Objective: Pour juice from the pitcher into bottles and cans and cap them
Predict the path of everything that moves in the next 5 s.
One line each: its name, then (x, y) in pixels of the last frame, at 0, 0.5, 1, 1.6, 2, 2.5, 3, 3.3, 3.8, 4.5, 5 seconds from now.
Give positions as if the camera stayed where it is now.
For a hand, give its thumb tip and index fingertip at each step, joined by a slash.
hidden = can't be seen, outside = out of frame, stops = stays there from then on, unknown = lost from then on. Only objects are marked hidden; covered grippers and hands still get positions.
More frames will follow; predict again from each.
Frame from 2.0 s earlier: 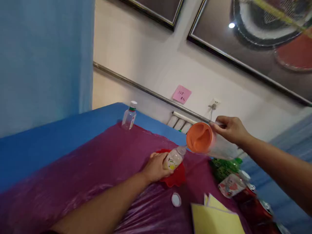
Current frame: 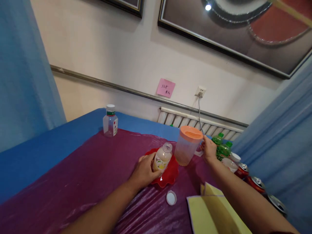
clear pitcher with orange lid: (188, 146) (196, 144) stops
white bottle cap: (171, 198) (171, 198) (172, 197) (177, 140) (173, 147) (173, 149) (173, 149) (174, 149) stops
left hand: (161, 171)/(161, 155) (160, 167)/(158, 154) (161, 167)/(158, 152) (162, 172)/(162, 154) (163, 175)/(164, 156) (164, 176)/(165, 157) stops
right hand: (204, 135)/(204, 143) (200, 158)/(202, 152) (173, 203)/(170, 198) (180, 142)/(183, 142) (175, 151)/(175, 146) (175, 153)/(173, 145) (176, 152)/(173, 145) (175, 153)/(173, 146) (172, 155)/(173, 147) (175, 153)/(172, 146) (171, 156)/(174, 143)

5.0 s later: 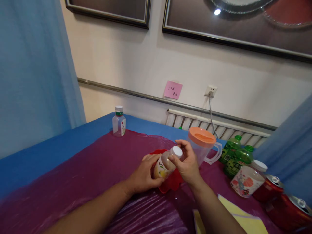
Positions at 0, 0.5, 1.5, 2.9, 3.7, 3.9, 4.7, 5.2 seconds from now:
yellow-label plastic bottle: (166, 164) (164, 160) (165, 164) (165, 157) (279, 196) (268, 194) (271, 203) (271, 203)
white bottle cap: (177, 151) (171, 145) (175, 150) (172, 142) (300, 182) (287, 182) (288, 189) (288, 189)
left hand: (163, 180)/(166, 158) (163, 174)/(164, 153) (163, 177)/(167, 157) (164, 168)/(162, 149) (165, 165)/(166, 154) (166, 166)/(167, 156) (161, 172)/(165, 162) (155, 167)/(160, 162)
right hand: (170, 155)/(176, 142) (186, 148)/(181, 141) (171, 152)/(178, 143) (165, 147)/(170, 143) (283, 176)/(293, 182) (275, 177)/(281, 182) (204, 181)/(206, 163) (115, 122)/(117, 113)

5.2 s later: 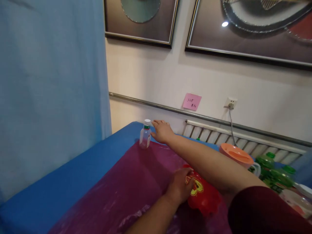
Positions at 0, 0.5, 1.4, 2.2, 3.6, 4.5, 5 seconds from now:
clear bottle with green neck band: (145, 136) (147, 140) (196, 164) (193, 164) (185, 159) (191, 162) (191, 165)
white bottle cap: (147, 122) (153, 130) (220, 169) (218, 169) (231, 166) (227, 222) (227, 223)
left hand: (193, 181)/(196, 175) (194, 185)/(199, 181) (190, 167)/(194, 155) (189, 167)/(192, 155) (195, 168)/(185, 152) (199, 174)/(190, 159) (195, 176)/(189, 160)
right hand: (150, 133)/(150, 124) (150, 132)/(152, 126) (223, 174)/(222, 163) (224, 177)/(228, 160) (236, 172)/(237, 160) (239, 226)/(238, 222) (257, 160)/(250, 163)

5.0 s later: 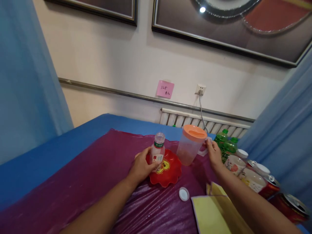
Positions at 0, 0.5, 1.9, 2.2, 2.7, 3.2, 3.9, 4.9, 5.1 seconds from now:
clear pitcher with orange lid: (191, 145) (193, 140) (187, 130) stops
clear bottle with green neck band: (157, 153) (160, 155) (162, 158) stops
left hand: (158, 162)/(154, 148) (159, 165)/(156, 150) (163, 170)/(159, 153) (164, 170)/(159, 153) stops
right hand: (209, 139)/(206, 143) (211, 120)/(215, 131) (188, 109)/(204, 112) (186, 111)/(203, 113) (185, 111)/(202, 113) (187, 109)/(204, 111) (186, 108)/(203, 110) (184, 109)/(201, 110) (184, 109)/(200, 110)

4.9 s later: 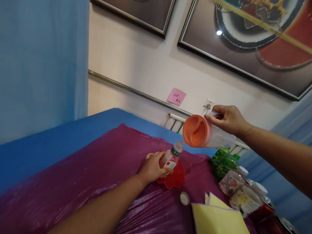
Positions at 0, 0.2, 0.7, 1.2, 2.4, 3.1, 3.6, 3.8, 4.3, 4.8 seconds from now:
clear pitcher with orange lid: (209, 134) (208, 134) (209, 134) (210, 134) (207, 135) (204, 135) (200, 133) (198, 133) (194, 131) (199, 134)
right hand: (205, 117)/(218, 121) (204, 117)/(218, 121) (204, 117)/(218, 121) (205, 117)/(219, 122) (202, 119)/(215, 122) (200, 120)/(213, 122) (195, 121)/(207, 122) (193, 122)/(204, 122) (184, 126)/(195, 123) (197, 122)/(207, 124)

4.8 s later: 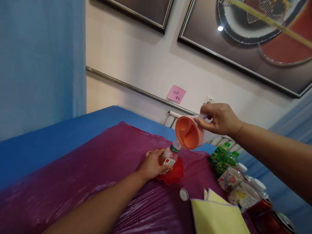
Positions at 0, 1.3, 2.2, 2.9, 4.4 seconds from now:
clear pitcher with orange lid: (199, 131) (210, 148) stops
white bottle cap: (184, 194) (188, 191) (186, 143) (188, 145) (192, 147)
right hand: (197, 119)/(207, 121) (186, 195)/(186, 188) (184, 146)/(188, 144) (184, 149)/(187, 143) (190, 152)/(187, 143)

